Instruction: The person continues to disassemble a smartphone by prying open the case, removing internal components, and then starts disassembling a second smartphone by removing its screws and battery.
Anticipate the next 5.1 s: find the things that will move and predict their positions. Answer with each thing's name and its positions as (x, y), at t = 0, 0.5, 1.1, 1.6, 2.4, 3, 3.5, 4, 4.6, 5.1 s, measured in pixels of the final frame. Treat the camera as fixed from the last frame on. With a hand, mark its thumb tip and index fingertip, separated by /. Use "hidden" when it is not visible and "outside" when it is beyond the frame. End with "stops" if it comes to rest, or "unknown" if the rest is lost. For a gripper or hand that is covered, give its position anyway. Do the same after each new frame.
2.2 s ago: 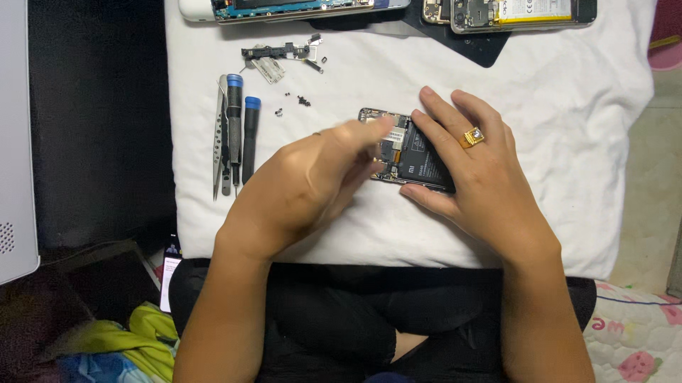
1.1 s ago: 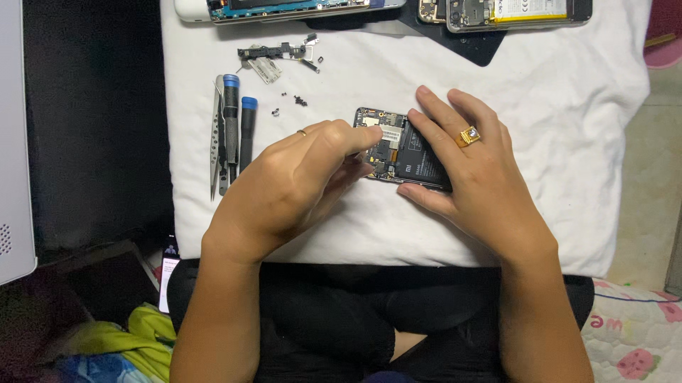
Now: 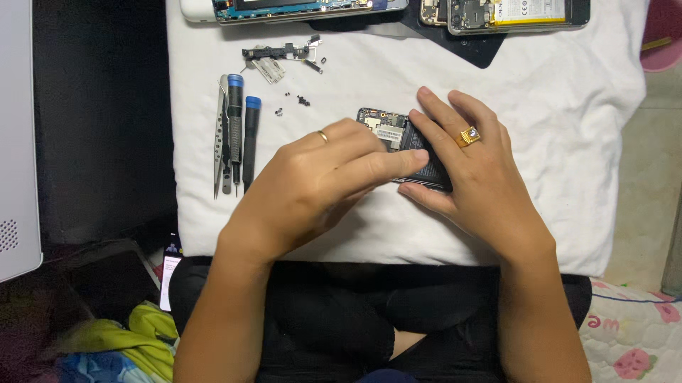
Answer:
gold precision screwdriver: hidden hidden hidden hidden hidden (368, 168) (365, 163) (361, 158) (243, 76) (211, 75)
left hand: (377, 171)/(415, 161) (384, 171)/(415, 147) (367, 170)/(405, 146) (384, 168)/(404, 146) (375, 165)/(400, 141) (375, 174)/(388, 143) (369, 173)/(400, 152) (364, 183)/(372, 124) (264, 95)/(251, 76) (245, 86)/(225, 74)
right hand: (401, 189)/(413, 120) (402, 192)/(414, 120) (403, 193)/(414, 118) (402, 192)/(413, 118) (403, 193)/(412, 119) (405, 189)/(415, 116) (406, 191)/(408, 133) stops

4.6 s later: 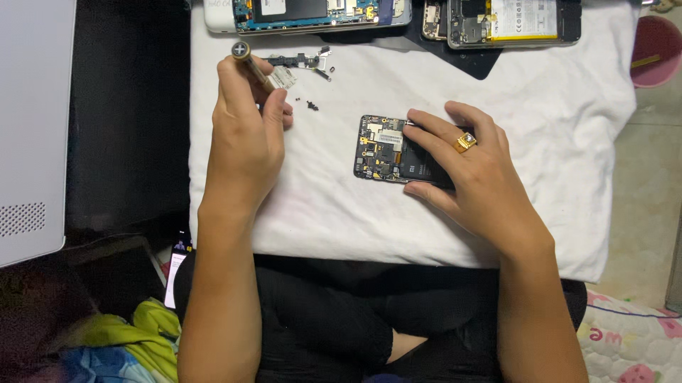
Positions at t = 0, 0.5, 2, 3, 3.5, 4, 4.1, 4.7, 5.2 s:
gold precision screwdriver: (259, 78) (232, 74) (221, 129) (223, 134) stops
black curved tweezers: (239, 146) (239, 146) (239, 146) (227, 104) (365, 178) (365, 176) (365, 176) (369, 179) (373, 179)
left hand: (277, 97)/(266, 79) (261, 86)/(244, 75) (221, 139)/(212, 126) (230, 111)/(221, 118) (369, 192)/(364, 181) (370, 192)/(367, 178) (370, 192)/(367, 179) (372, 193)/(360, 181) (373, 190)/(357, 182)
right hand: (408, 194)/(410, 134) (407, 193)/(410, 133) (408, 191)/(412, 131) (412, 191)/(420, 125) (407, 192)/(418, 125) (407, 191)/(419, 126) (406, 191)/(419, 126) (406, 190)/(418, 127) (419, 199)/(430, 125)

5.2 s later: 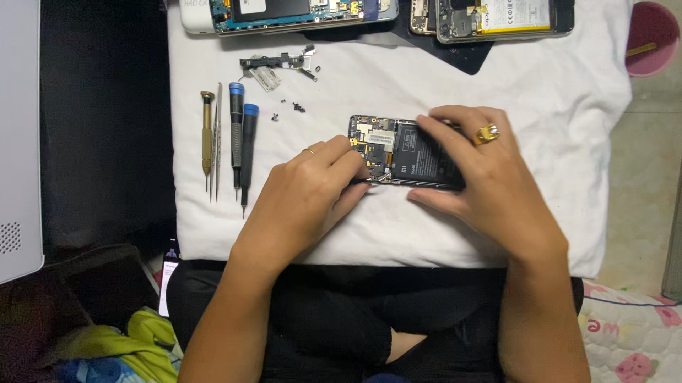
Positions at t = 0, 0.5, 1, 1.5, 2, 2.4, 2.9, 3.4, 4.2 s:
black curved tweezers: (364, 180) (379, 184) (377, 184) (376, 185) (383, 183) (378, 185) (382, 181) (384, 178) (357, 148)
left hand: (365, 190)/(348, 183) (376, 206)/(380, 184) (362, 206)/(356, 206) (357, 208)/(359, 204) (359, 210)/(364, 204) (351, 210)/(356, 204) (353, 204)/(362, 200) (355, 199)/(365, 190) (345, 163)/(348, 155)
right hand: (412, 198)/(422, 122) (452, 202)/(461, 122) (451, 201)/(459, 123) (451, 200)/(459, 122) (447, 204)/(457, 125) (440, 198)/(449, 126) (434, 194)/(446, 126) (428, 187)/(443, 122) (427, 179)/(435, 115)

